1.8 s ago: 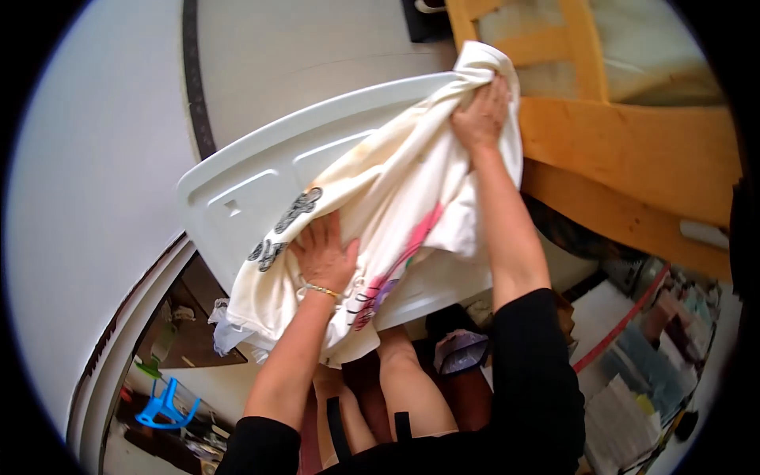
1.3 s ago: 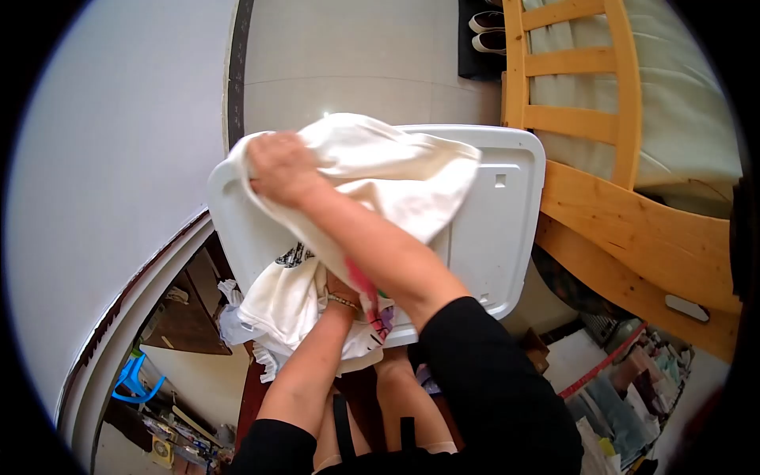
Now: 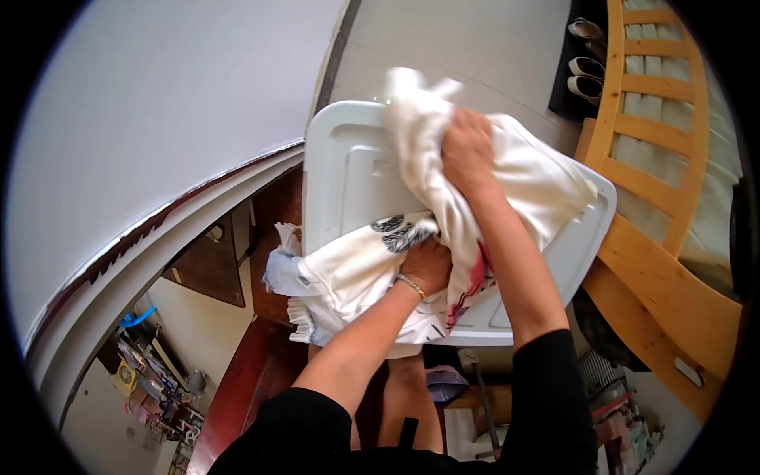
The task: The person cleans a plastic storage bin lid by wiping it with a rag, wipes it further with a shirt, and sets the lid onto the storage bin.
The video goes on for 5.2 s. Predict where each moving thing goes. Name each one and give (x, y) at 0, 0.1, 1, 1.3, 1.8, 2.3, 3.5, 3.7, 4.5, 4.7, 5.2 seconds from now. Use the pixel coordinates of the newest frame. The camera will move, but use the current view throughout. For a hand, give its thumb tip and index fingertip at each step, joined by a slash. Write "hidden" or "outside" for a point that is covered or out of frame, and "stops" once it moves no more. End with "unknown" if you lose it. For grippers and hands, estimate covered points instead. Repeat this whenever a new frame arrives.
cream shirt with cartoon print: (445, 214) (414, 204) (347, 270) (341, 273) (343, 274) (336, 267) (332, 281) (323, 311) (298, 270) (306, 261) (304, 265)
left hand: (459, 260)/(457, 239) (461, 259)/(457, 225) (312, 295)/(323, 287) (305, 291)/(318, 283) (315, 296)/(324, 288) (317, 299)/(315, 287) (292, 262)/(306, 253) (283, 264)/(295, 254) (308, 206)/(314, 193) (318, 156)/(329, 144) (310, 169)/(317, 160)
right hand: (442, 134)/(444, 118) (375, 121)/(370, 108) (293, 203)/(294, 179) (292, 204)/(293, 191) (294, 206)/(296, 190) (301, 203)/(303, 187) (289, 214)/(298, 192) (293, 290)/(304, 274) (332, 323)/(322, 314) (327, 319)/(319, 309) (328, 318)/(320, 307)

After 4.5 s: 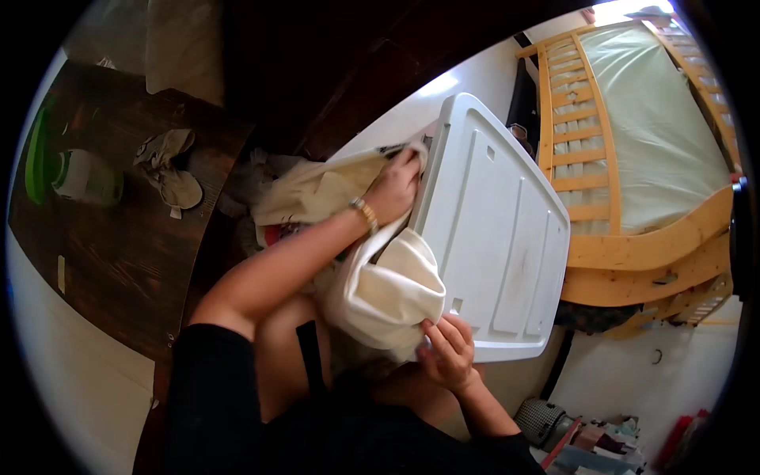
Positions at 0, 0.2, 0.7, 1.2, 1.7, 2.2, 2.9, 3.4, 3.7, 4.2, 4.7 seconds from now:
cream shirt with cartoon print: (362, 267) (370, 258) (372, 262) (360, 270) (361, 276) (356, 288) (371, 288) (391, 350) (409, 355) (392, 355) (428, 324)
left hand: (414, 173)/(425, 161) (428, 133)/(430, 131) (425, 138)/(428, 134) (397, 216)/(406, 191) (391, 221)/(398, 210) (393, 231)/(387, 223) (392, 322)/(401, 296) (395, 273)/(407, 254) (409, 281)/(427, 257) (410, 264)/(407, 252) (425, 347)/(426, 344)
right hand: (423, 343)/(425, 321) (417, 339)/(420, 315) (417, 338)/(419, 314) (415, 339)/(415, 327) (416, 333)/(415, 321) (410, 340)/(407, 328) (445, 341)/(450, 330) (446, 343)/(453, 333) (448, 348)/(457, 339) (446, 354)/(459, 343) (464, 362)/(478, 353)

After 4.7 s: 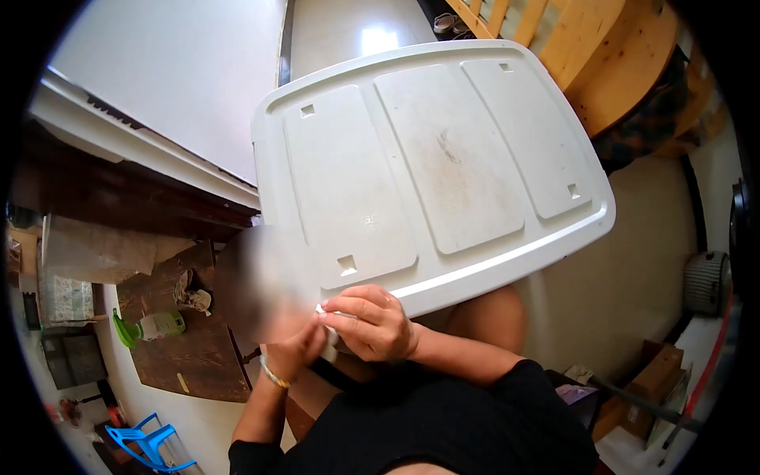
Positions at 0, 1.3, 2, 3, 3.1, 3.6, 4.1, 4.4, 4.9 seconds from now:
cream shirt with cartoon print: (303, 303) (332, 213) (385, 226) (466, 322) (480, 325) (355, 334) (333, 330) (306, 324) (297, 343)
left hand: (319, 323)/(315, 320) (375, 88)/(382, 58) (491, 281)/(523, 257) (381, 375)/(377, 358) (410, 369)/(411, 350) (317, 317)/(295, 293) (302, 325)/(300, 296) (303, 329)/(300, 298) (296, 330)/(297, 303)
right hand: (342, 327)/(327, 316) (521, 230)/(527, 209) (545, 242)/(554, 219) (589, 268)/(593, 256) (582, 251)/(606, 228) (404, 303)/(386, 277) (393, 306)/(376, 269) (319, 318)/(290, 283) (277, 306)/(254, 269)

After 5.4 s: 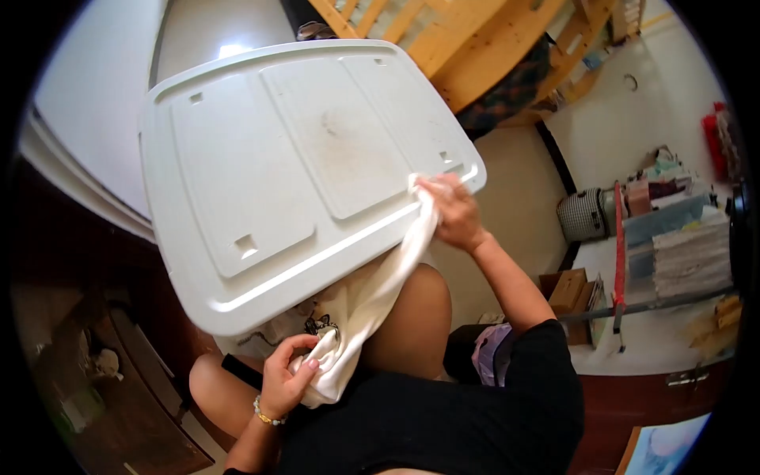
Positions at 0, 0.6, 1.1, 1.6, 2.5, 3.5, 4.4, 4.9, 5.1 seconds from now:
cream shirt with cartoon print: (362, 303) (436, 257) (438, 257) (438, 252) (401, 243) (347, 179) (363, 205) (394, 222) (418, 246)
left hand: (314, 360)/(313, 342) (386, 288)/(389, 269) (370, 273)/(378, 234) (374, 266)/(379, 234) (310, 167)/(293, 138) (303, 183)/(296, 140) (275, 202)/(280, 159) (271, 200)/(281, 158) (274, 194)/(283, 159)
right hand: (424, 211)/(423, 187) (471, 197)/(480, 166) (456, 200)/(464, 181) (455, 176)/(455, 163) (400, 214)/(391, 159) (234, 96)/(222, 74) (397, 61)/(407, 62) (453, 161)/(462, 165) (476, 217)/(481, 216)

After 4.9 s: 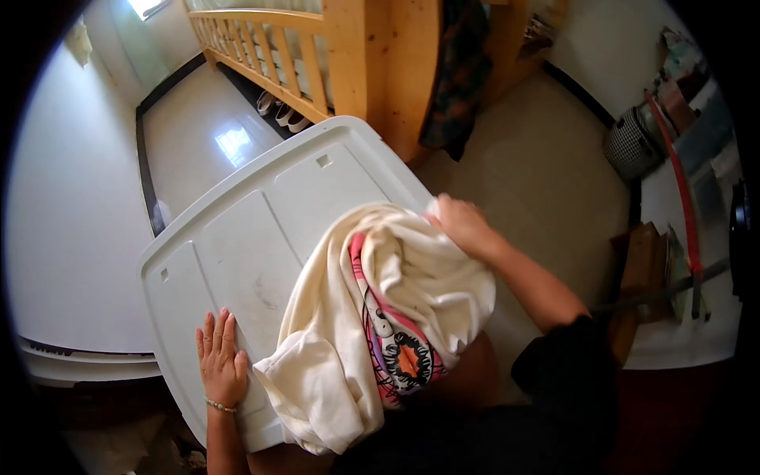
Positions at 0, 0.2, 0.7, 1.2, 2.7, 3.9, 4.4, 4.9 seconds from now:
cream shirt with cartoon print: (374, 321) (401, 344) (437, 303) (486, 261) (464, 263) (510, 289) (485, 303) (449, 298)
left hand: (237, 357)/(229, 318) (237, 352)/(231, 319) (380, 241)/(394, 213) (443, 268)/(454, 268) (447, 256)/(457, 240) (490, 296)/(502, 284) (481, 284)/(482, 269) (475, 290)/(471, 254)
right hand: (423, 217)/(442, 210) (473, 279)/(485, 268) (451, 221)/(449, 201) (490, 170)/(487, 160) (416, 160)/(404, 151) (489, 248)/(478, 240) (450, 240)/(440, 223) (398, 178)/(396, 167)

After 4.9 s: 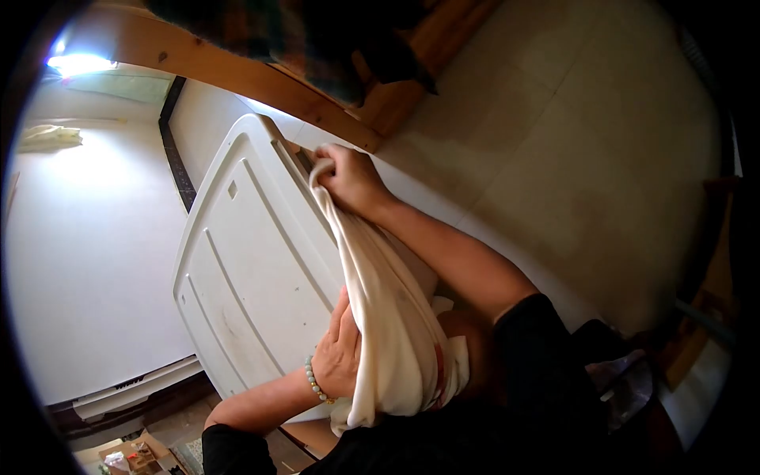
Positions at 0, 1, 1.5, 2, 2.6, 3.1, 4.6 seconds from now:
cream shirt with cartoon print: (398, 332) (442, 347) (431, 347) (418, 336) (399, 320) (421, 332) (377, 310)
left hand: (391, 359)/(390, 309) (405, 351)/(386, 308) (401, 346)/(386, 309) (395, 338)/(386, 306) (391, 343)/(382, 296) (396, 340)/(394, 305) (386, 321)/(376, 284)
right hand: (314, 176)/(316, 155) (434, 245)/(425, 229) (372, 274)/(376, 226) (336, 217)/(338, 195) (295, 157)/(308, 153) (335, 210)/(343, 194) (309, 157)/(296, 153)

